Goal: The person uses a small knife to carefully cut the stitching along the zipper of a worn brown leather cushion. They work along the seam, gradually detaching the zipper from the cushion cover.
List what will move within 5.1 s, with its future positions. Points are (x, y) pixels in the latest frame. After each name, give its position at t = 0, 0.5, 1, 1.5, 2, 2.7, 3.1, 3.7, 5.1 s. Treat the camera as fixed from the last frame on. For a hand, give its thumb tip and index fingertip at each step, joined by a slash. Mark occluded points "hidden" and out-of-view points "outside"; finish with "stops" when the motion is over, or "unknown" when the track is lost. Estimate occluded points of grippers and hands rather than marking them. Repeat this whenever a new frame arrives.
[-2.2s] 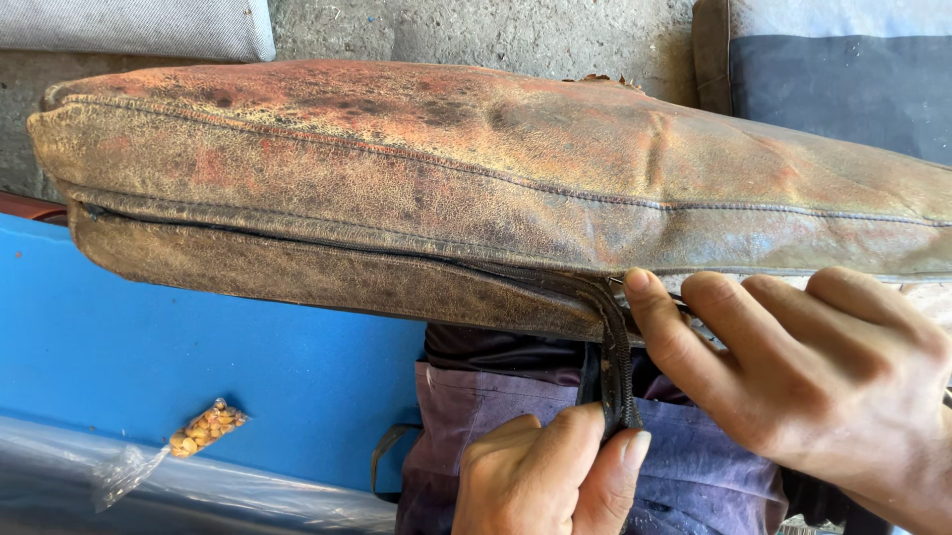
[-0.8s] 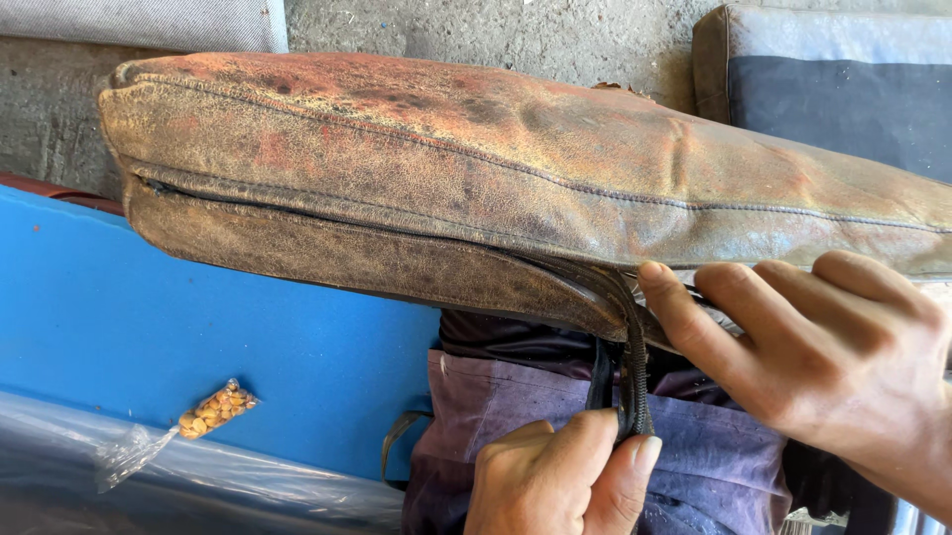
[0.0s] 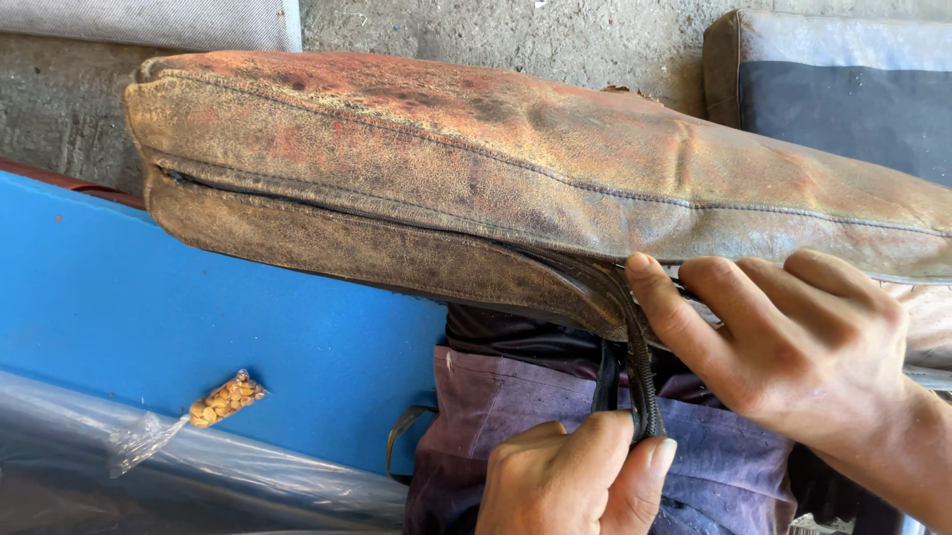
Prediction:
worn brown leather cushion: (535, 196) (572, 201) (558, 190) (563, 189) (566, 183) (569, 188) (565, 190) (583, 178) (605, 217)
black zipper strip: (640, 372) (618, 384) (632, 394) (639, 396) (645, 394) (641, 403) (649, 407) (658, 410) (693, 354)
small blue-handled thread snips: (681, 287) (655, 270) (649, 264) (644, 253) (651, 258) (651, 255) (644, 249) (606, 225) (777, 408)
left hand: (663, 448)/(630, 450) (626, 465)/(604, 464) (657, 487)/(610, 502) (652, 494)/(608, 506) (670, 496)/(616, 507) (656, 501)/(614, 516) (679, 498)/(634, 514) (699, 514)/(647, 525) (721, 417)/(696, 388)
right hand: (682, 305)/(635, 258) (661, 278)/(610, 240) (657, 289)/(599, 235) (632, 279)/(619, 243) (654, 278)/(603, 233) (648, 280)/(607, 236) (642, 281)/(602, 229) (608, 252)/(569, 206) (720, 427)/(715, 356)

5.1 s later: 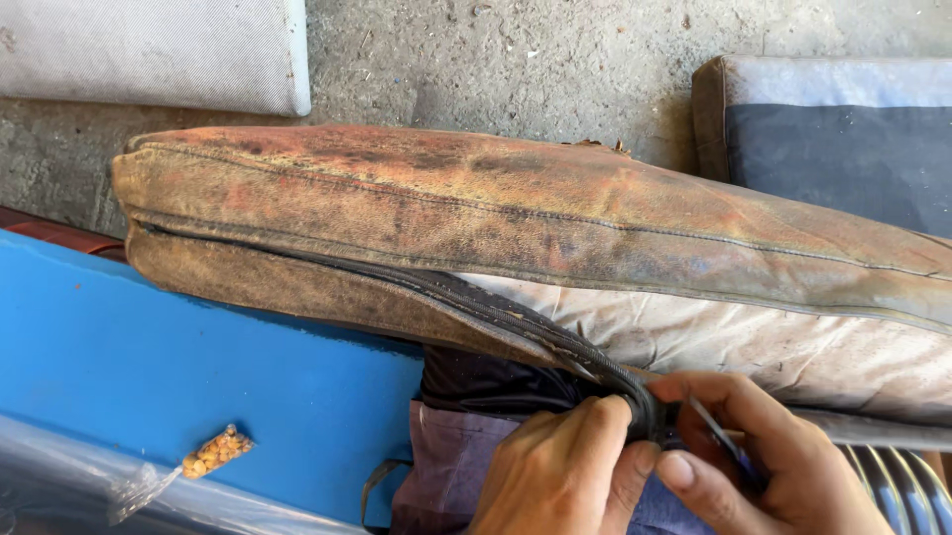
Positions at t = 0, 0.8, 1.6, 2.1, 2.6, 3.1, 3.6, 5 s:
worn brown leather cushion: (543, 260) (518, 229) (578, 293) (575, 276) (499, 227) (490, 226) (492, 228) (480, 205)
black zipper strip: (625, 389) (777, 322) (688, 161) (677, 213) (643, 189) (641, 182) (627, 173) (644, 157)
small blue-handled thread snips: (726, 443) (937, 275) outside (648, 345) (602, 355) (590, 375) (606, 371) (658, 356)
left hand: (648, 452)/(625, 423) (674, 352)/(652, 311) (647, 262)/(609, 260) (687, 241)/(661, 252) (650, 221)/(620, 233) (648, 214)/(617, 229) (637, 196)/(624, 217) (647, 189)/(627, 215)
right hand: (669, 461)/(670, 389) (840, 340)/(841, 271) (790, 63)/(784, 41) (660, 364)/(644, 338) (625, 381)/(616, 344) (623, 404)/(636, 377) (604, 427)/(581, 356) (625, 366)/(621, 346)

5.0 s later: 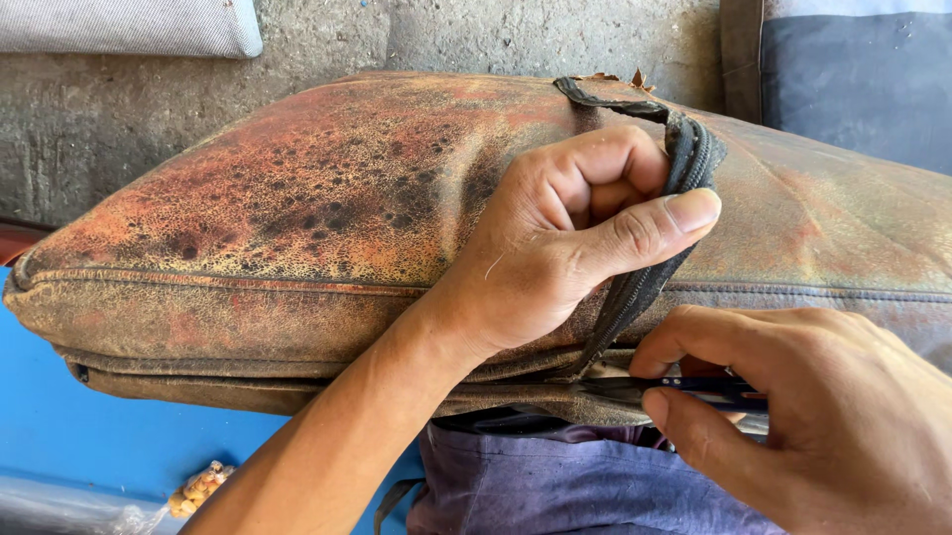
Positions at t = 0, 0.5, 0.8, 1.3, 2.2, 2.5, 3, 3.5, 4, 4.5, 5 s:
worn brown leather cushion: (461, 238) (458, 236) (456, 240) (451, 243) (436, 248) (427, 246) (419, 243) (409, 244) (400, 245) (393, 247) (386, 256)
black zipper strip: (690, 163) (689, 163) (685, 159) (680, 157) (612, 205) (618, 216) (604, 208) (585, 202) (573, 194) (549, 189) (522, 182)
small blue-handled thread snips: (696, 391) (695, 391) (688, 390) (683, 389) (659, 377) (652, 378) (666, 368) (647, 365) (654, 370) (646, 361) (629, 361)
left hand: (695, 215)/(663, 243) (691, 215)/(658, 248) (683, 211)/(655, 236) (684, 203)/(657, 239) (621, 154)/(620, 186) (624, 173)/(616, 198) (604, 143)/(601, 172) (589, 106)/(586, 141) (564, 124)/(569, 142) (537, 101)/(542, 143) (506, 84)/(512, 129)
right hand: (655, 406)/(649, 372) (647, 407)/(649, 375) (653, 411)/(646, 371) (647, 406)/(641, 371) (624, 395)/(620, 359) (602, 396)/(612, 369) (634, 381)/(633, 365) (577, 371)/(576, 345) (611, 381)/(615, 357) stops

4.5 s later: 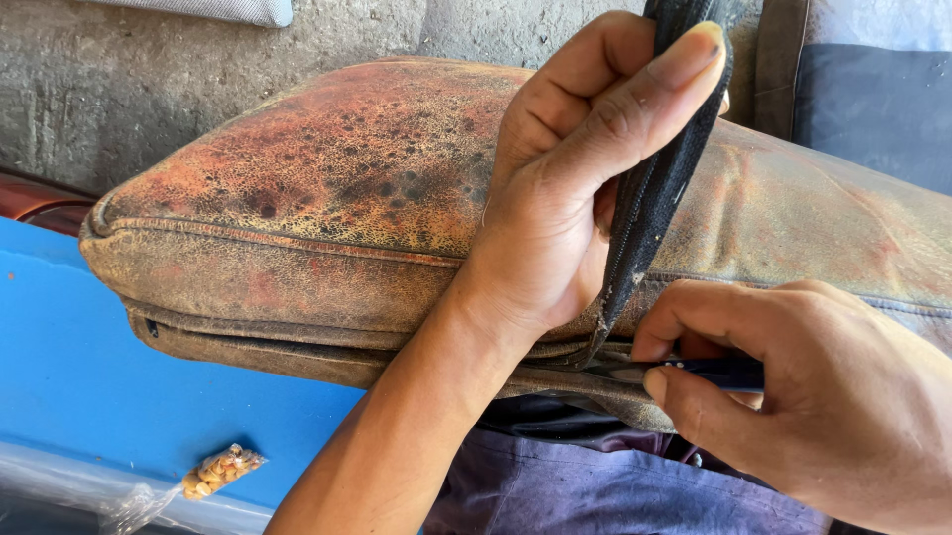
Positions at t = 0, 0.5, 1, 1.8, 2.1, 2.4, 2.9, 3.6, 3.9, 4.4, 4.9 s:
worn brown leather cushion: (483, 230) (471, 239) (461, 243) (449, 247) (452, 256) (441, 263) (561, 250) (602, 238) (611, 238) (612, 244) (578, 238)
black zipper strip: (657, 186) (630, 177) (622, 172) (610, 167) (594, 163) (635, 181) (827, 328) (794, 289) (694, 178) (628, 154) (614, 148)
small blue-handled thread snips: (693, 373) (674, 372) (690, 376) (678, 385) (633, 383) (633, 392) (700, 389) (668, 370) (690, 356) (725, 343) (714, 335)
left hand: (667, 95)/(660, 139) (635, 75)/(628, 121) (619, 65)/(629, 81) (595, 53)/(625, 93) (575, 40)/(603, 70) (664, 24)/(683, 47) (637, 428)/(593, 372) (611, 398)/(590, 333) (603, 317)/(571, 307) (608, 292)/(563, 315) (602, 293)/(565, 316)
right hand: (657, 385)/(655, 363) (656, 392)/(656, 370) (631, 380)/(639, 356) (615, 390)/(618, 355) (592, 393)/(596, 367) (602, 417)/(607, 373) (674, 415)/(648, 357) (687, 378)/(702, 377) (705, 387)/(663, 341) (694, 367)/(693, 334) (662, 355)/(664, 321)

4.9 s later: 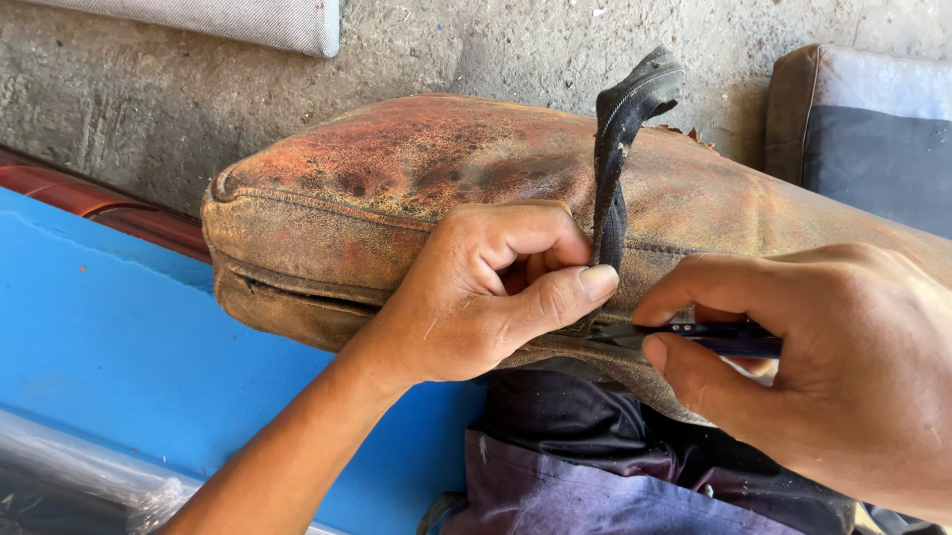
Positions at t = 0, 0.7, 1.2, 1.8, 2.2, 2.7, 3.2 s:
worn brown leather cushion: (580, 238) (575, 239) (573, 239) (557, 240) (556, 242) (575, 246) (666, 225)
black zipper strip: (611, 163) (599, 162) (599, 158) (602, 160) (609, 155) (590, 152) (518, 126)
small blue-handled thread snips: (699, 336) (697, 334) (699, 335) (710, 339) (716, 339) (655, 340) (605, 322)
left hand: (600, 284)/(567, 307) (592, 279)/(557, 301) (590, 267)/(560, 288) (594, 269)/(557, 301) (598, 276)/(555, 307) (568, 240)/(532, 283) (492, 216)/(490, 241)
right hand: (653, 352)/(655, 325) (643, 349)/(651, 337) (659, 350)/(661, 336) (664, 356)/(657, 322) (668, 358)/(668, 329) (599, 355)/(611, 324) (581, 338)/(573, 318)

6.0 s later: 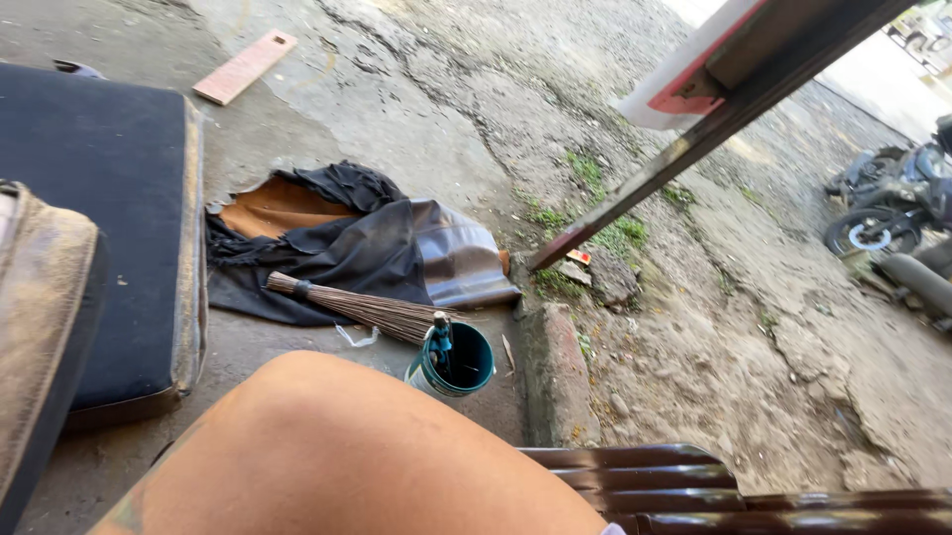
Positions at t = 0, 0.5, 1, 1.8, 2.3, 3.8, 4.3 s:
worn brown leather cushion: (37, 320) (37, 320) (37, 320) (37, 320) outside outside outside

